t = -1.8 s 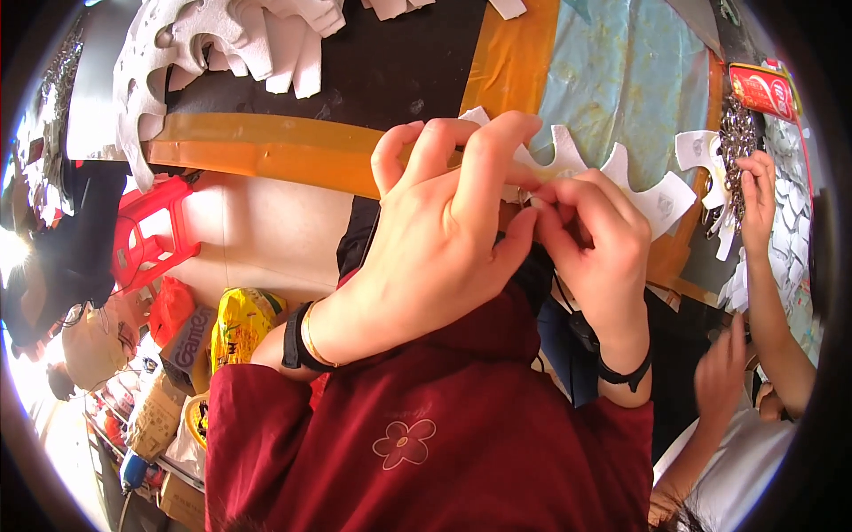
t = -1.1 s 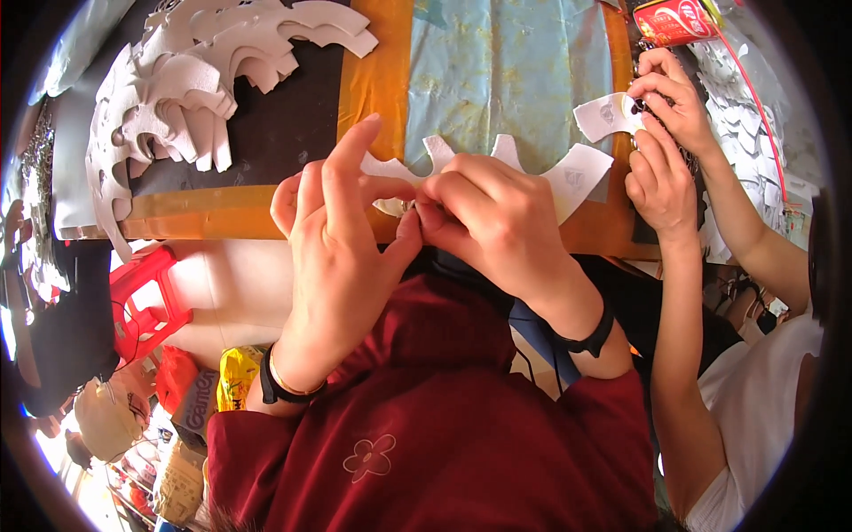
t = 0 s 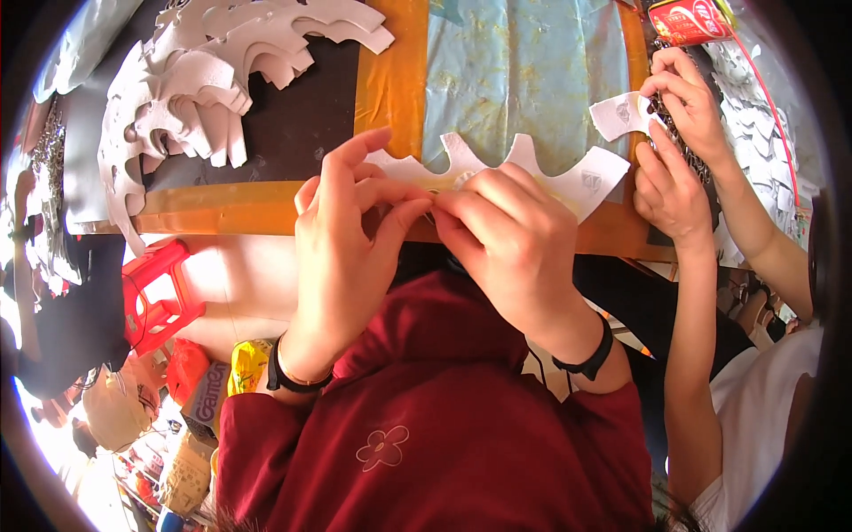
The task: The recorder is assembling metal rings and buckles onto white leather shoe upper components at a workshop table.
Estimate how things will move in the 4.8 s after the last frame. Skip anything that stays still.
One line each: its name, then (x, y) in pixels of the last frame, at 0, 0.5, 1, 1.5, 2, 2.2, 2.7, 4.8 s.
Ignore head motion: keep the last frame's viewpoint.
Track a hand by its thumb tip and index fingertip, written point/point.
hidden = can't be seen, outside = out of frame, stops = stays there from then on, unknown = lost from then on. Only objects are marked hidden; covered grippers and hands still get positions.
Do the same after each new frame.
white leather shoe piece with metal rings: (479, 176) (515, 189) (516, 205) (522, 214) (527, 224) (531, 222) (538, 224) (436, 176)
left hand: (420, 210)/(394, 157) (433, 245)/(414, 192) (557, 289)/(563, 276) (564, 262)/(572, 261) (564, 288)/(572, 273) (571, 287)/(579, 269) (581, 287)/(590, 278) (526, 217)/(560, 167)
right hand: (455, 214)/(458, 205) (522, 254)/(514, 244) (625, 265)/(625, 248) (602, 275)/(613, 256) (591, 294)/(613, 270) (607, 279)/(626, 246) (606, 276)/(616, 264) (547, 203)/(558, 198)

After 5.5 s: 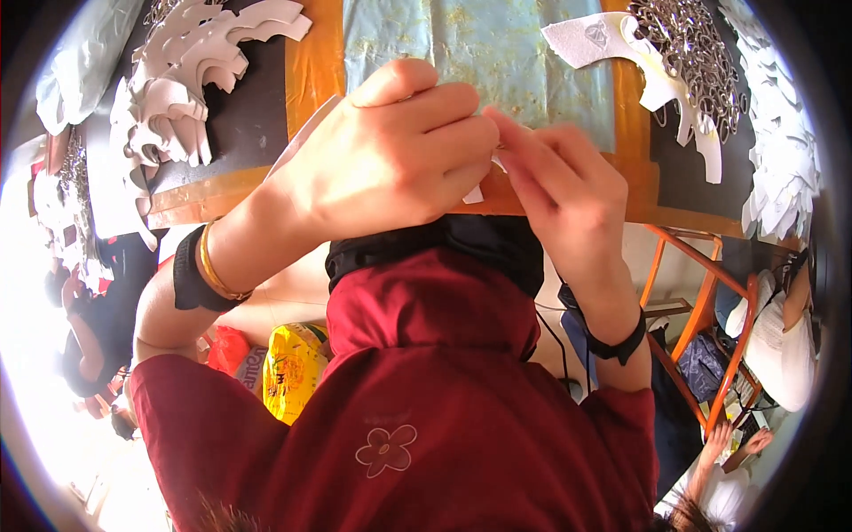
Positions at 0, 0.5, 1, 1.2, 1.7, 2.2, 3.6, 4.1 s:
white leather shoe piece with metal rings: (413, 153) (424, 155) (432, 158) (433, 154) (385, 146) (390, 142) (391, 141) (392, 151)
left hand: (442, 170)/(479, 150) (449, 159)/(474, 145) (436, 155)/(472, 140) (426, 168)/(466, 143) (431, 187)/(467, 154) (433, 183)/(477, 154) (437, 212)/(487, 169) (443, 206)/(497, 152)
right hand: (518, 158)/(503, 127) (510, 164)/(506, 149) (511, 175)/(496, 147) (514, 179)/(495, 153) (520, 143)/(515, 128) (513, 154)/(519, 141) (513, 151)/(527, 151) (526, 115)/(522, 106)

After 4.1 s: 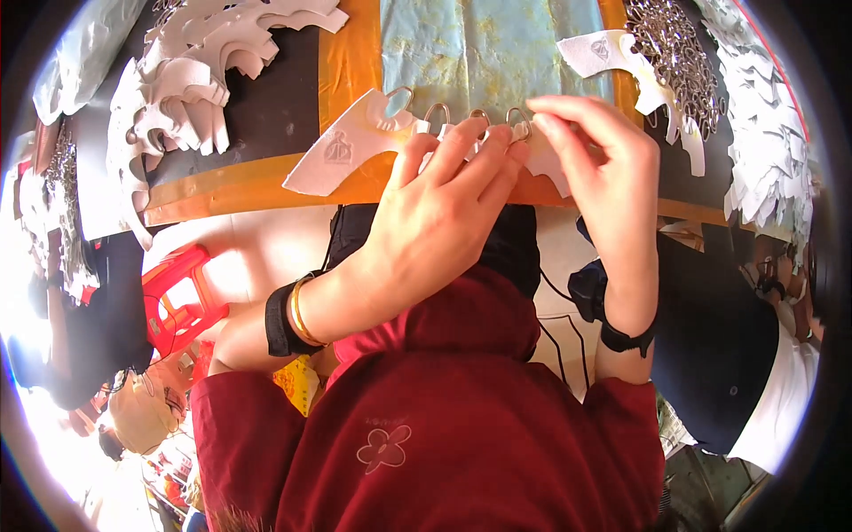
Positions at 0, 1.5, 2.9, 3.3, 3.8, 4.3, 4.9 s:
white leather shoe piece with metal rings: (423, 144) (438, 133) (422, 143) (423, 140) (430, 141) stops
left hand: (466, 200)/(520, 148) (522, 157)/(518, 139) (504, 178)/(522, 135) (499, 184)/(517, 148) (500, 194)/(516, 158) (496, 185)/(522, 132) (498, 184)/(517, 138)
right hand: (550, 115)/(546, 107) (549, 145)/(535, 128) (547, 148)/(556, 142) (536, 136)/(552, 135) (540, 137)/(555, 144) (537, 158)/(550, 156) (543, 129)/(541, 141)

